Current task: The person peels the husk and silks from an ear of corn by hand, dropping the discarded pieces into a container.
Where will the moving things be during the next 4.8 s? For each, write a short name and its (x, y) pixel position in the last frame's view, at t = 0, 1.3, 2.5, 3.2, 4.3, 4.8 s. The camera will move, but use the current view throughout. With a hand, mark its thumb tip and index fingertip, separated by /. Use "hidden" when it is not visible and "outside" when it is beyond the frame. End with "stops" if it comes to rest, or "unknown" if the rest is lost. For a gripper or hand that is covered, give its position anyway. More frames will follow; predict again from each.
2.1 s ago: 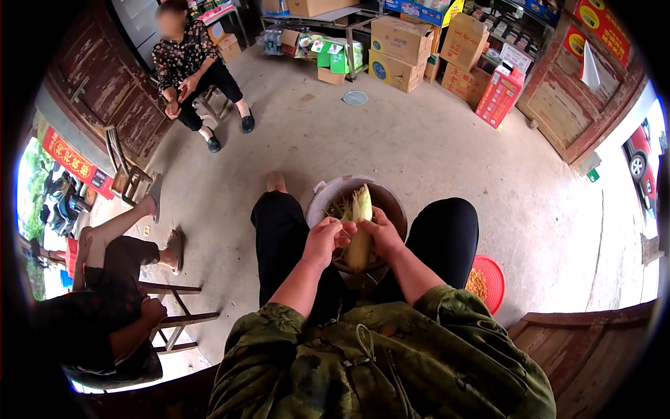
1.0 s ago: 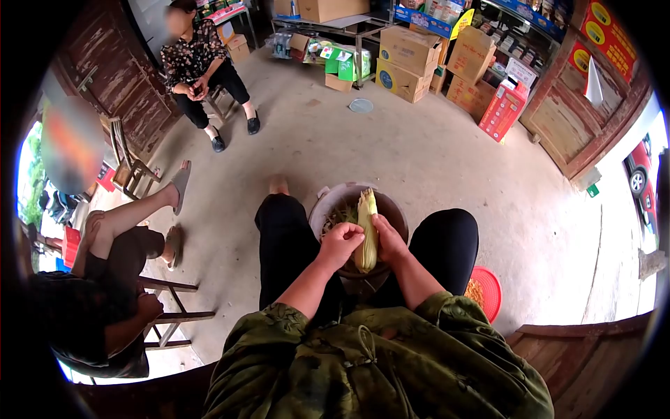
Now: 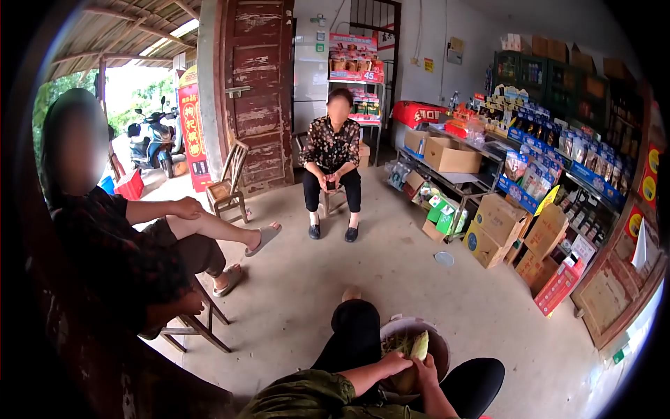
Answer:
ear of corn in pale green husk: (414, 361) (410, 365) (414, 363) (437, 362) (421, 354) (417, 354)
left hand: (412, 363)/(408, 364) (409, 365)/(406, 360) (408, 363)/(411, 360) (406, 351)/(405, 349) (418, 358)/(413, 356) (412, 359)/(409, 360)
right hand: (416, 358)/(420, 353) (412, 361)/(419, 355) (411, 359)/(420, 355) (451, 353)/(448, 352) (423, 355)/(428, 344) (417, 356)/(423, 345)

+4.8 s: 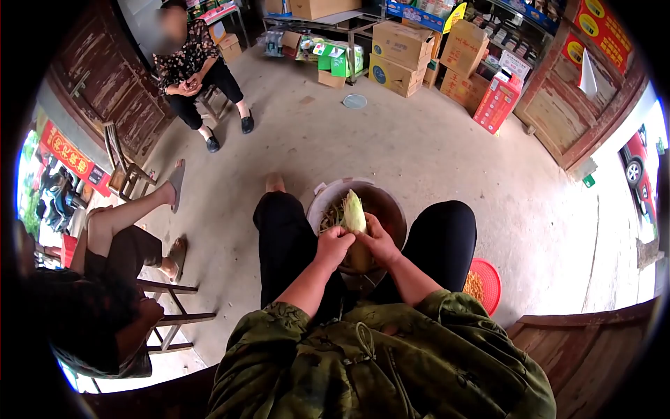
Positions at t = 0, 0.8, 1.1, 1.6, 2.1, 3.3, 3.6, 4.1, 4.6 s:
ear of corn in pale green husk: (356, 228) (373, 227) (390, 220) (357, 236) (358, 236) (355, 237) (356, 239) (356, 242) (361, 234)
left hand: (352, 236)/(350, 238) (339, 230)/(339, 235) (329, 225)/(330, 226) (355, 242)/(352, 239) (355, 239)/(354, 237) (358, 242)/(354, 243) (357, 241)/(354, 244) (352, 243)/(350, 246) (347, 238)/(346, 238)
right hand: (356, 231)/(358, 213) (379, 214)/(379, 208) (397, 209)/(398, 206) (359, 231)/(363, 218) (356, 233)/(361, 218) (356, 237)/(365, 222) (358, 238)/(363, 223) (356, 241)/(364, 222) (361, 227)/(363, 218)

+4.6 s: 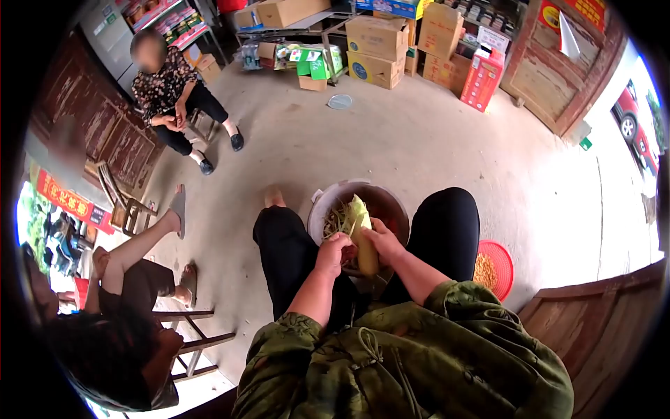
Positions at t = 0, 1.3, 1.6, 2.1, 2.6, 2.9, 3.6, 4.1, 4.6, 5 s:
ear of corn in pale green husk: (363, 236) (359, 237) (358, 241) (355, 239) (355, 241) (355, 243) (353, 246) (356, 242) (376, 229) (388, 217)
left hand: (349, 242)/(349, 242) (350, 233)/(345, 235) (350, 236)/(346, 237) (351, 237)/(346, 241) (351, 238)/(347, 241) (353, 238)/(347, 239) (349, 242)/(348, 250) (347, 240)/(345, 245) (337, 232)/(333, 236) (314, 224)/(318, 220)
right hand: (362, 229)/(363, 220) (352, 240)/(360, 221) (352, 244)/(358, 226) (351, 244)/(360, 224) (352, 245)/(362, 226) (353, 245)/(361, 226) (350, 249)/(360, 227) (354, 244)/(359, 224) (380, 211)/(378, 214) (394, 203)/(391, 202)

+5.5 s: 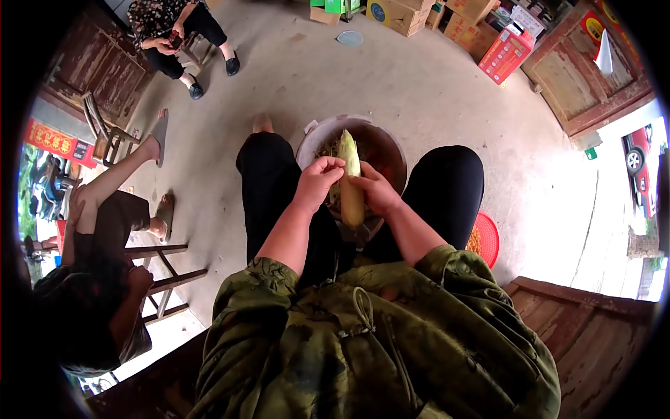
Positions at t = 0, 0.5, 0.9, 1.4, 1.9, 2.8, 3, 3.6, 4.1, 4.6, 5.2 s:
ear of corn in pale green husk: (351, 180) (348, 176) (348, 178) (350, 179) (384, 165) (348, 176) (346, 177) (346, 181) (368, 174) (381, 168) (385, 163)
thin strip of corn husk: hidden hidden hidden (337, 163) (329, 191) hidden hidden hidden hidden hidden hidden
thin strip of corn husk: hidden hidden hidden hidden hidden hidden hidden hidden (346, 197) (349, 187) (307, 121)
left hand: (341, 169)/(344, 165) (344, 174)/(339, 175) (342, 176)/(339, 177) (335, 169)/(336, 172) (318, 169)/(317, 172) (342, 174)/(339, 174) (340, 173)/(338, 175) (339, 174)/(336, 177) (342, 181)/(340, 182) (336, 182)/(325, 192) (285, 133)/(278, 158)
right hand: (352, 177)/(347, 163) (342, 183)/(355, 156) (343, 184)/(354, 162) (349, 174)/(354, 163) (395, 150)/(393, 150) (344, 181)/(356, 158) (344, 180)/(353, 158) (347, 176)/(352, 163) (372, 159)/(372, 155) (393, 149)/(391, 147) (402, 146)/(400, 149)

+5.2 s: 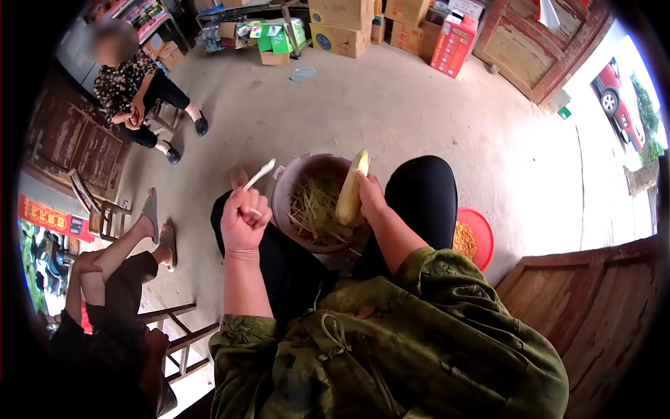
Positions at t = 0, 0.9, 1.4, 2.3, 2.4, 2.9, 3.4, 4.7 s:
ear of corn in pale green husk: (352, 190) (319, 210) (319, 215) (321, 218) (321, 219) (324, 220) (359, 189) (322, 220)
left hand: (242, 191)/(242, 214) (312, 208)/(310, 209) (312, 212)/(308, 215) (318, 217)/(315, 220) (319, 216)/(315, 219) (317, 213)/(316, 215) (306, 215)/(303, 220) (314, 214)/(312, 215)
right hand: (363, 170)/(364, 173) (317, 213)/(322, 190) (317, 219)/(320, 195) (324, 212)/(324, 197) (323, 212)/(324, 198) (325, 207)/(323, 203) (368, 171)/(361, 174) (321, 216)/(325, 197)

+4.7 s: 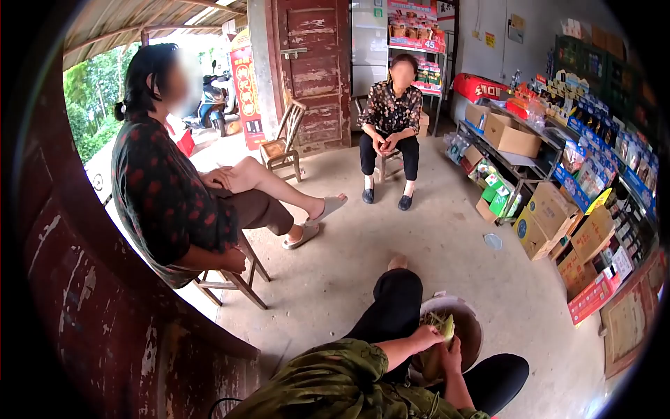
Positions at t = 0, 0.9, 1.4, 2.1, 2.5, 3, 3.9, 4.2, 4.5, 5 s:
right hand: (441, 343)/(454, 335) (438, 344)/(450, 336) (440, 344)/(450, 337) (440, 345)/(450, 337) (439, 344)/(449, 337) (457, 341)/(459, 337) (449, 339)/(457, 333) (445, 340)/(457, 332) (443, 340)/(453, 333) (457, 338)/(458, 335)

